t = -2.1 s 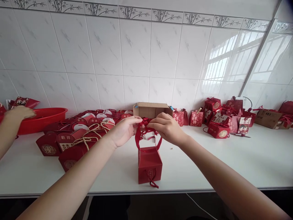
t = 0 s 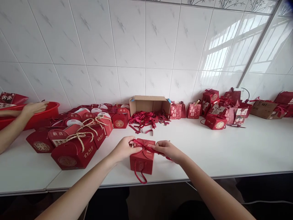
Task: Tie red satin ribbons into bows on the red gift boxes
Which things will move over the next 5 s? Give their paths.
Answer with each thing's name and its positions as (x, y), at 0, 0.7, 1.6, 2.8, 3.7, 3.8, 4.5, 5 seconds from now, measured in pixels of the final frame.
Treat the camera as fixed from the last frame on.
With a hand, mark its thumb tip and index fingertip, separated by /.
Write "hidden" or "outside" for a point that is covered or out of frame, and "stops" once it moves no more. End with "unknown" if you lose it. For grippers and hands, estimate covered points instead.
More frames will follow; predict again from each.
small red gift box with cord handle: (142, 158) (143, 159) (141, 160) (137, 164) (138, 165) (138, 165) (138, 164) (138, 160)
red satin ribbon: (145, 147) (144, 149) (139, 137) (144, 152) (143, 152) (143, 152) (142, 152) (138, 147)
left hand: (145, 148)/(138, 145) (136, 145)/(131, 151) (137, 111)/(133, 105) (148, 146)/(142, 154) (141, 150)/(135, 157) (144, 151)/(138, 158) (140, 146)/(136, 155) (129, 144)/(123, 154)
right hand: (151, 145)/(159, 152) (155, 144)/(164, 153) (157, 99)/(144, 107) (134, 165)/(139, 154) (134, 165)/(133, 148) (134, 165)/(132, 151) (133, 164)/(133, 146) (140, 153)/(142, 136)

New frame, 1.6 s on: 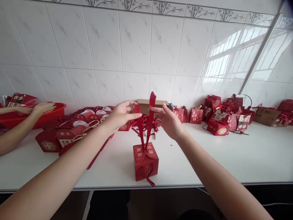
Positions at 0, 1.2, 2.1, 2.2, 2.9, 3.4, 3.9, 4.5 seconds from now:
small red gift box with cord handle: (146, 161) (143, 166) (142, 166) (142, 166) (142, 166) (142, 162) stops
red satin ribbon: (145, 139) (148, 155) (147, 155) (147, 155) (146, 154) (142, 149) (143, 152) (145, 152)
left hand: (143, 115)/(139, 108) (153, 149)/(146, 156) (146, 152)/(140, 159) (148, 153)/(142, 160) (145, 148)/(141, 157) (134, 146)/(128, 155) (139, 145)/(128, 152) (132, 152)/(128, 158)
right hand: (163, 104)/(150, 111) (139, 166)/(143, 157) (139, 167)/(137, 150) (139, 167)/(136, 153) (138, 166)/(137, 148) (144, 155)/(146, 139) (155, 156)/(159, 166) (174, 152)/(178, 162)

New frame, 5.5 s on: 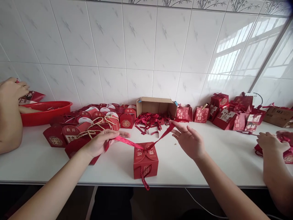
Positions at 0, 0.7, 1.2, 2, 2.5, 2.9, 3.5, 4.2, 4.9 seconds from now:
red satin ribbon: (146, 148) (146, 139) (146, 138) (145, 152) (145, 152) (143, 150) (145, 150) stops
left hand: (121, 132)/(112, 143) (136, 109)/(147, 108) (136, 112)/(146, 108) (146, 147)/(140, 153) (148, 145)/(138, 150) (142, 149)/(130, 151) (144, 146)/(132, 150) (143, 149)/(132, 150) (143, 144)/(144, 137)
right hand: (186, 126)/(175, 123) (167, 113)/(158, 109) (163, 111)/(154, 107) (143, 160)/(139, 151) (143, 160)/(141, 154) (142, 161)/(140, 147) (153, 149)/(161, 157) (155, 151)/(162, 162) (154, 148)/(153, 152)

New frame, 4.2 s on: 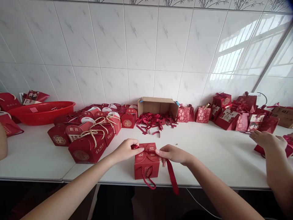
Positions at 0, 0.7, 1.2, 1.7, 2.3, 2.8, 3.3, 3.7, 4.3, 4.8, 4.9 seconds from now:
small red gift box with cord handle: (146, 161) (145, 162) (144, 163) (144, 162) (142, 164) (142, 164) (145, 165) stops
red satin ribbon: (147, 151) (148, 150) (146, 146) (148, 148) (144, 147) (141, 147) (140, 145) (146, 141) (141, 148) stops
left hand: (144, 149)/(133, 149) (144, 143)/(145, 136) (143, 139)/(142, 133) (140, 143)/(145, 144) (139, 144)/(144, 144) (135, 145)/(138, 143) (135, 139)/(138, 141) (147, 135)/(151, 133) (139, 147)/(139, 149) (140, 150)/(139, 151) (140, 149)/(139, 147)
right hand: (156, 150)/(163, 161) (155, 148)/(154, 151) (146, 147)/(146, 153) (155, 151)/(155, 144) (143, 146)/(146, 150) (143, 146)/(144, 149) (144, 148)/(142, 149) (142, 146)/(145, 154) (145, 147)/(143, 146) (145, 152)/(142, 149) (145, 151)/(142, 150)

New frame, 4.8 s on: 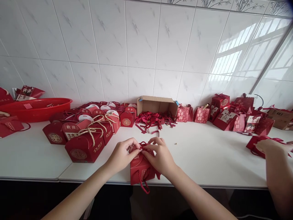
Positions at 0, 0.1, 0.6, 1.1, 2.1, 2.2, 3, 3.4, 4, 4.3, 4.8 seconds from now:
red satin ribbon: (142, 147) (142, 146) (142, 148) (141, 153) (139, 158) (140, 157) (141, 154) (141, 157) (148, 153) stops
left hand: (140, 149)/(139, 150) (139, 148)/(138, 147) (140, 145)/(139, 139) (137, 151)/(137, 153) (136, 153)/(139, 155) (136, 152)/(139, 154) (139, 151)/(138, 155) (143, 150)/(135, 155) (148, 151)/(133, 151) (150, 153)/(144, 154) (150, 150)/(142, 154)
right hand: (144, 151)/(141, 149) (144, 150)/(141, 149) (139, 147)/(140, 155) (143, 150)/(140, 154) (149, 154)/(136, 157) (149, 157)/(135, 160) (146, 163)/(134, 166) (147, 163)/(135, 167) (157, 148)/(155, 151) (160, 146)/(159, 145) (154, 146)/(155, 151)

